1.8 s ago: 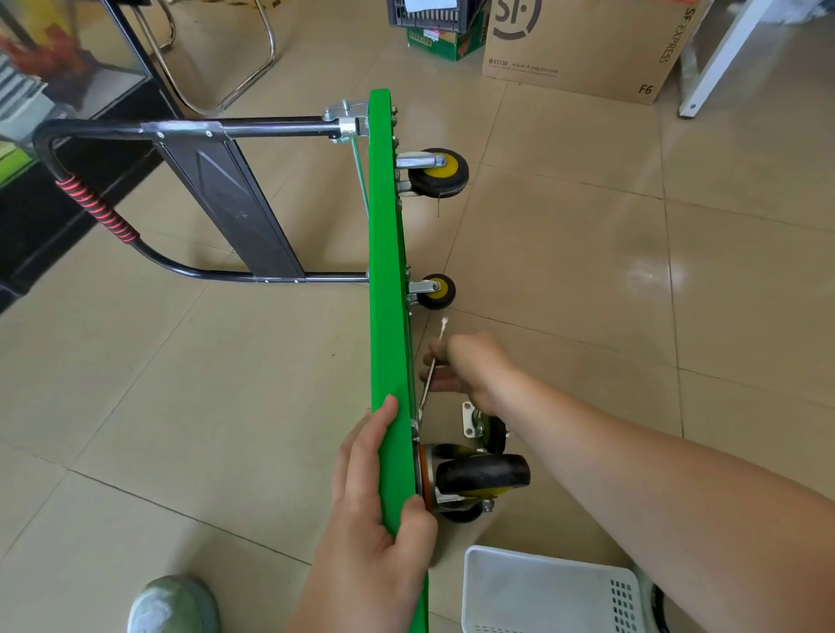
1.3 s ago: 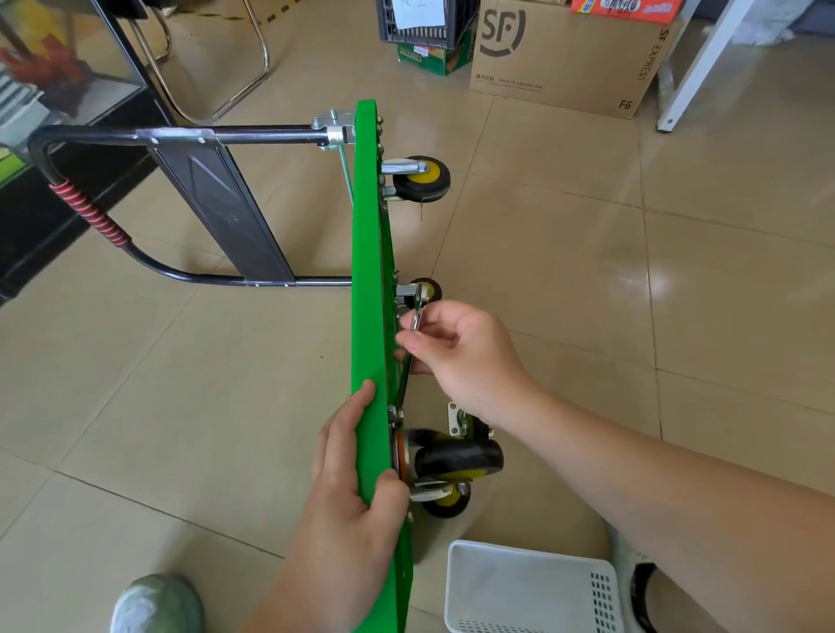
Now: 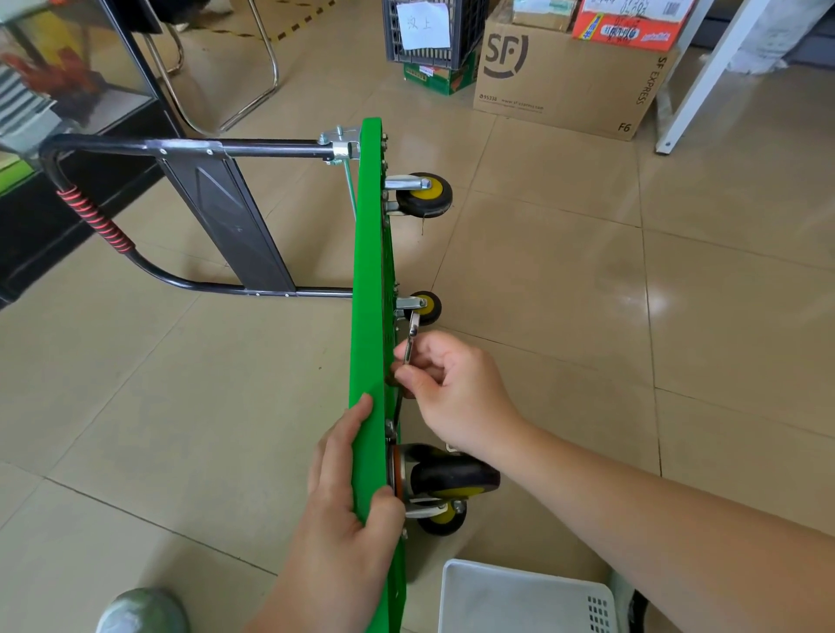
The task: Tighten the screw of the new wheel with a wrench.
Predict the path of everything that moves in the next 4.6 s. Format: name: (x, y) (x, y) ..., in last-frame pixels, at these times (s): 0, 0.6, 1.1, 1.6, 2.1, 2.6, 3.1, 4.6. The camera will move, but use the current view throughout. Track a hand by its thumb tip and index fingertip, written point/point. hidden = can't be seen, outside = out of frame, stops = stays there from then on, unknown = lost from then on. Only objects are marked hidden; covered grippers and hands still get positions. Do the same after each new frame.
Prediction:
silver open-ended wrench: (406, 369) (398, 370) (399, 366) (398, 368) (398, 384) (405, 350) (407, 376) (393, 369)
left hand: (386, 487)/(385, 399) (389, 502)/(385, 399) (390, 509)/(382, 395) (389, 510)/(381, 399) (393, 518)/(385, 402) (393, 506)/(385, 400) (387, 493)/(384, 401) (389, 514)/(380, 399)
right hand: (401, 371)/(394, 357) (395, 351)/(387, 348) (395, 350)/(388, 346) (392, 348)/(390, 344) (390, 362)/(390, 368) (400, 335)/(397, 327) (400, 369)/(397, 359) (386, 349)/(389, 348)

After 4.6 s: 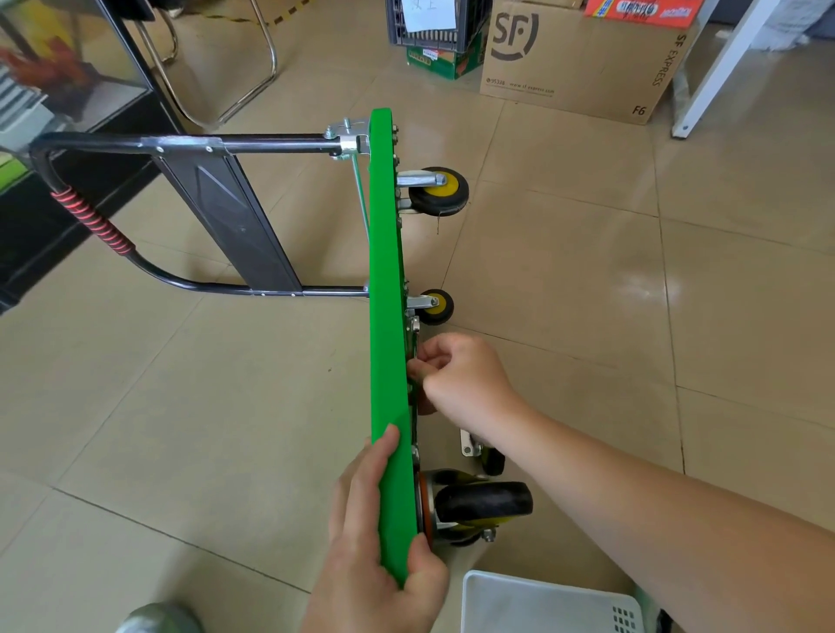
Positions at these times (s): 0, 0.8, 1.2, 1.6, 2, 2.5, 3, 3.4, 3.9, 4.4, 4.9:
silver open-ended wrench: (414, 385) (428, 364) (433, 382) (423, 410) (420, 404) (424, 395) (416, 396) (416, 392) stops
left hand: (423, 562)/(410, 433) (425, 568)/(410, 434) (427, 554)/(411, 440) (426, 542)/(413, 436) (425, 547)/(417, 436) (430, 555)/(411, 439) (425, 561)/(409, 439) (425, 561)/(405, 438) (425, 556)/(407, 436) (420, 542)/(409, 438) (415, 548)/(412, 439)
right hand: (406, 363)/(409, 362) (424, 334)/(421, 338) (427, 366)/(423, 360) (414, 404)/(413, 391) (404, 388)/(410, 389) (406, 376)/(414, 386) (401, 371)/(407, 377) (398, 361)/(404, 373) (400, 356)/(407, 374) (404, 351)/(407, 373) (404, 349)/(407, 374)

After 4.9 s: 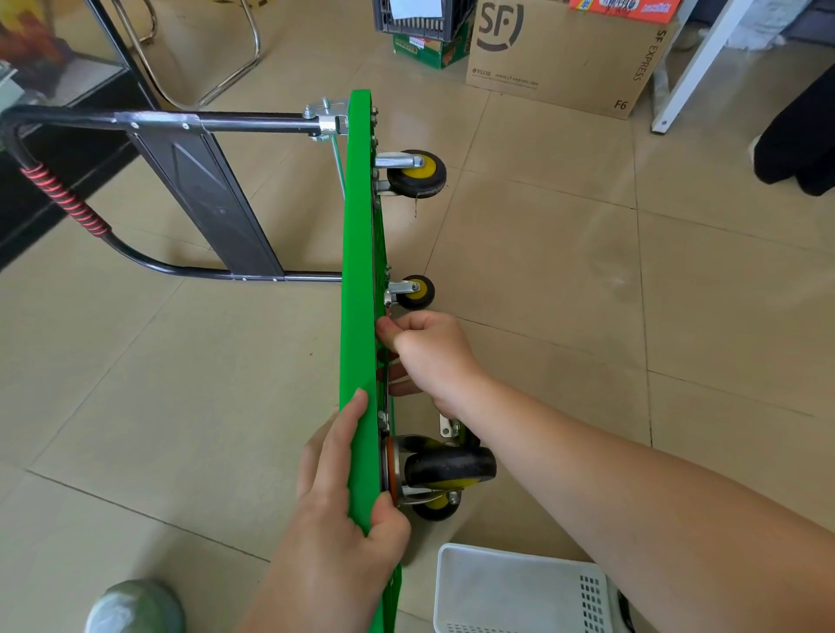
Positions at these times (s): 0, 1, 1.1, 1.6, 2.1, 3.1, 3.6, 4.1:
silver open-ended wrench: (388, 359) (384, 370) (385, 372) (386, 369) (441, 335) (407, 508) (409, 517) (397, 523)
left hand: (381, 504)/(378, 398) (387, 500)/(376, 396) (387, 502)/(375, 395) (388, 490)/(366, 391) (378, 481)/(356, 391) (365, 502)/(352, 409) (364, 500)/(355, 409) (365, 492)/(353, 407)
right hand: (377, 322)/(380, 347) (373, 320)/(375, 340) (374, 320)/(374, 340) (380, 317)/(379, 340) (435, 288)/(427, 286) (389, 493)/(393, 465) (386, 519)/(393, 487) (374, 543)/(380, 505)

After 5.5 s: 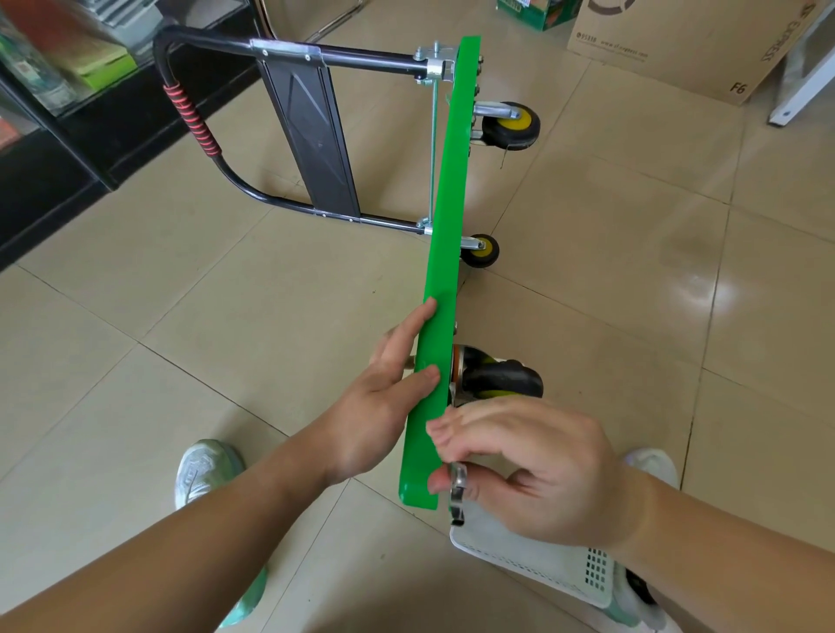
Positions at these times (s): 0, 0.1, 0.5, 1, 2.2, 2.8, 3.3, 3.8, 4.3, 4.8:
silver open-ended wrench: (457, 450) (462, 445) (481, 332) (496, 294) (470, 414) (474, 322) (499, 375) (474, 403) (466, 428) (481, 364)
right hand: (438, 456)/(447, 434) (443, 449)/(452, 426) (464, 338)/(470, 322) (492, 277)/(499, 262) (462, 406)/(465, 398) (462, 308)/(470, 292) (484, 383)/(490, 360) (462, 394)/(464, 375) (454, 419)/(458, 405) (466, 378)/(472, 345)

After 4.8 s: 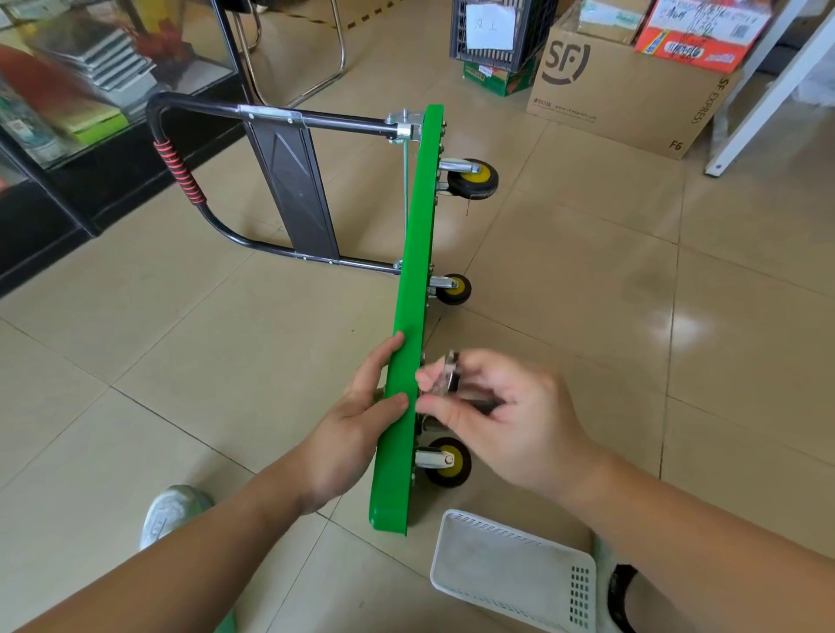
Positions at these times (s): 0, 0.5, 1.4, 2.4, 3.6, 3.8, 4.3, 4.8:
silver open-ended wrench: (438, 388) (467, 369) (436, 501) (455, 340) (429, 505) (433, 514) (447, 433) (472, 356)
right hand: (426, 401)/(430, 370) (461, 379)/(464, 354) (425, 503)/(433, 492) (449, 335)/(455, 317) (424, 491)/(424, 480) (423, 507)/(424, 492) (433, 446)/(437, 410) (466, 364)/(468, 344)

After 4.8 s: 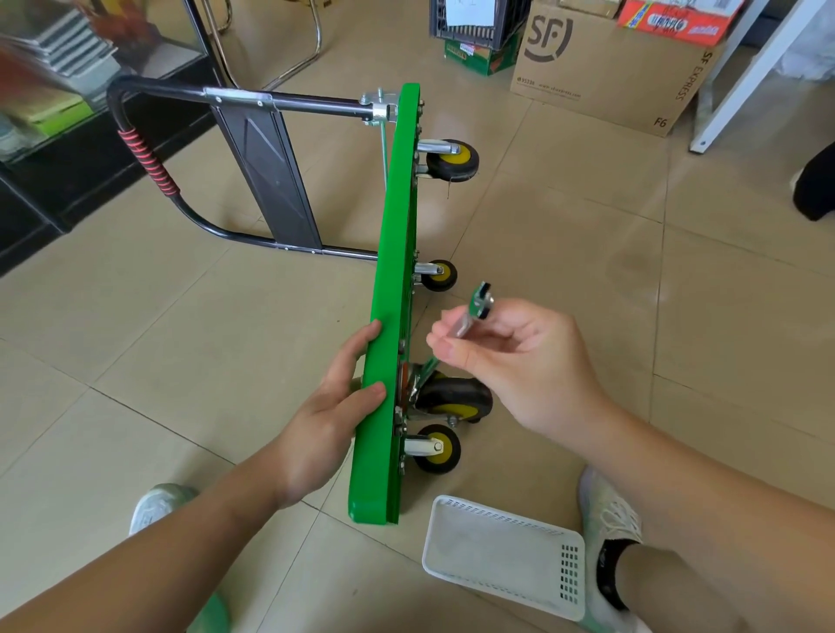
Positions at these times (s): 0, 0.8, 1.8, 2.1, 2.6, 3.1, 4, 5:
silver open-ended wrench: (449, 342) (423, 417) (438, 379) (428, 434) (411, 436) (420, 350) (417, 444) (414, 349)
right hand: (442, 350)/(444, 330) (409, 431)/(410, 400) (428, 401)/(431, 368) (415, 438)/(425, 409) (402, 434)/(400, 411) (409, 350)/(414, 324) (408, 443)/(412, 421) (404, 349)/(407, 322)

